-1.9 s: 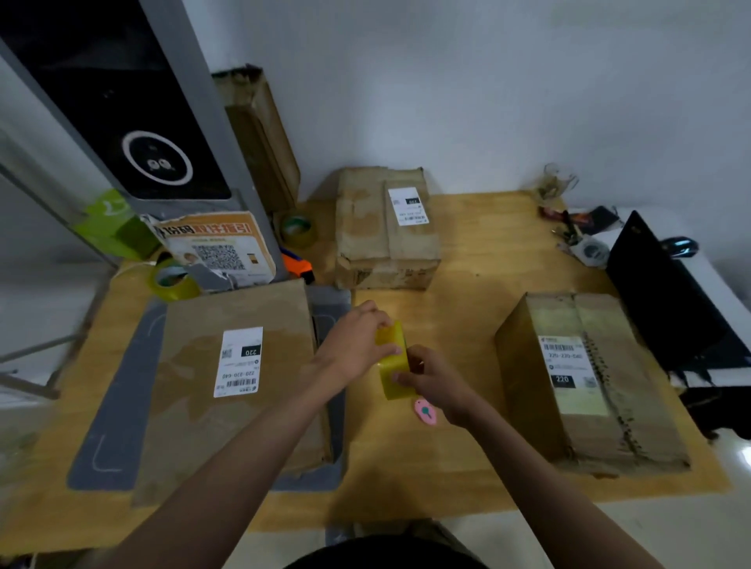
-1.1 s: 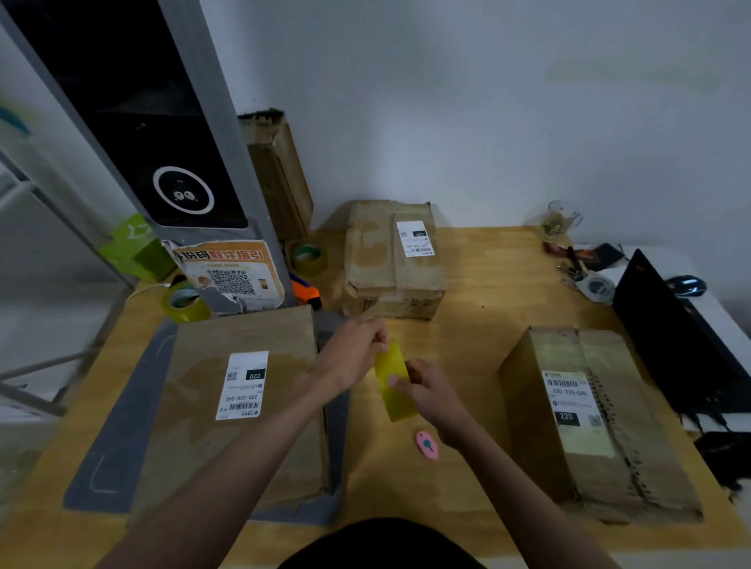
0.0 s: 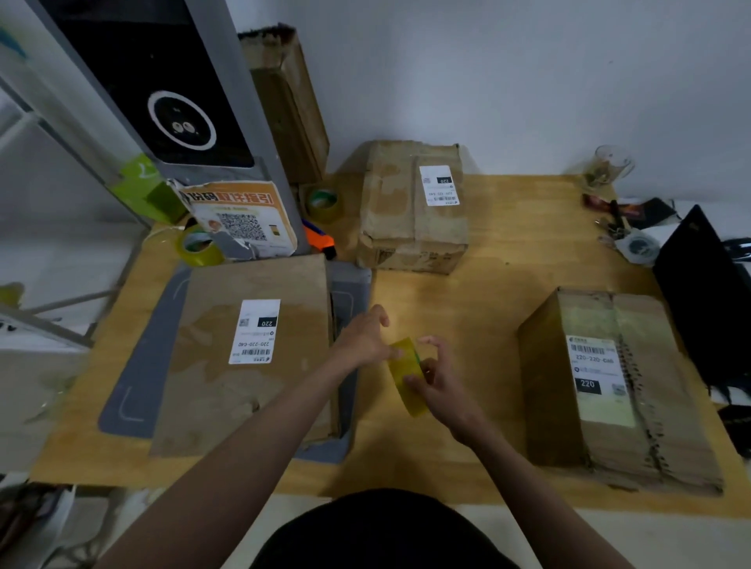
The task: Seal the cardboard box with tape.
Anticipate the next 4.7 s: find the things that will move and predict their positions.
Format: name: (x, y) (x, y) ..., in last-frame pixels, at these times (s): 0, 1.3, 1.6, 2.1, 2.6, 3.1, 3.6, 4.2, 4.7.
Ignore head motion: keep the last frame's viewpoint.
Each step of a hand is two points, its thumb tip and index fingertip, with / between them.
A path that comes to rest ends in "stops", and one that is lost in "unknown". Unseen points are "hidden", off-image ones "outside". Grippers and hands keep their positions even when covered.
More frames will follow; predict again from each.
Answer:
yellow packing tape roll: (408, 375) (335, 414) stops
flat cardboard box with white label: (250, 352) (240, 351) (243, 349) (243, 349) (260, 325) (200, 353) (217, 347) (239, 343) (234, 372)
left hand: (404, 352)/(387, 326) (210, 372)/(183, 348) (172, 372)/(171, 370) (179, 369)/(198, 390) (233, 383)/(252, 395) (209, 310)/(202, 291) (214, 302)/(197, 277) (237, 218)/(204, 217) (276, 233)/(239, 230)
right hand: (409, 375)/(419, 340) (324, 354)/(341, 330) (334, 356)/(348, 347) (338, 358)/(326, 361) (311, 308)/(319, 291) (196, 351)/(221, 294) (272, 310)/(288, 281) (224, 266)/(258, 240) (274, 293)/(270, 303)

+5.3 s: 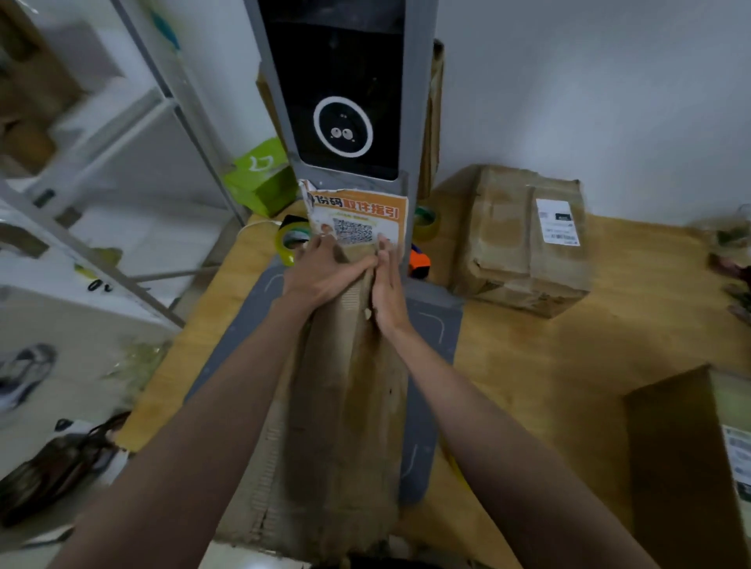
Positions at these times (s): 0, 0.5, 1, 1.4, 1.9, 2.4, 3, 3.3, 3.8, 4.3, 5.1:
flat cardboard box with white label: (329, 405) (307, 403) (319, 403) (322, 403) (338, 393) (327, 379) (340, 428) (354, 433) stops
left hand: (376, 254)/(337, 242) (333, 251)/(310, 251) (353, 252)/(324, 245) (367, 254)/(336, 247) (393, 255)/(353, 251) (375, 255)/(351, 262) (278, 315)/(301, 328) (297, 341)/(298, 365) (293, 356)/(296, 372) (310, 341)/(292, 345) (305, 346)/(292, 355)
right hand: (381, 253)/(378, 237) (383, 293)/(391, 275) (362, 235)/(368, 213) (409, 299)/(417, 293) (363, 413)/(381, 367) (395, 436)/(387, 430) (427, 419)/(424, 411) (441, 420)/(437, 404) (454, 451)/(440, 430) (451, 379)/(448, 372) (434, 342)/(417, 366)

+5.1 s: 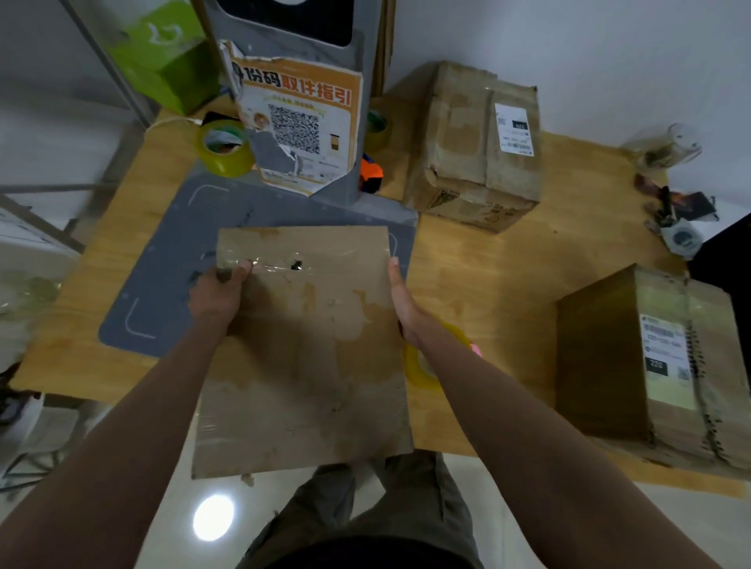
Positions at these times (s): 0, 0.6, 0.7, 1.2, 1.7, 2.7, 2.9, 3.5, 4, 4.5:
flat cardboard box with white label: (304, 350) (321, 331) (353, 312) (363, 305) (364, 301) (276, 333) (271, 334) (338, 321) (482, 341) (510, 319)
left hand: (245, 261)/(230, 274) (222, 272)/(226, 291) (254, 265)/(256, 284) (317, 135)/(278, 111) (329, 157)/(308, 123) (197, 184)/(173, 166) (174, 194)/(135, 183) (253, 202)/(270, 215) (423, 236)/(419, 264) (446, 288)/(429, 319)
right hand: (391, 251)/(371, 281) (401, 252)/(398, 251) (408, 215)/(413, 210) (372, 217)/(387, 195) (371, 225)/(391, 201) (343, 346)/(355, 325) (364, 355)/(388, 347) (442, 360)/(421, 360) (591, 379)/(547, 370) (597, 346)/(558, 346)

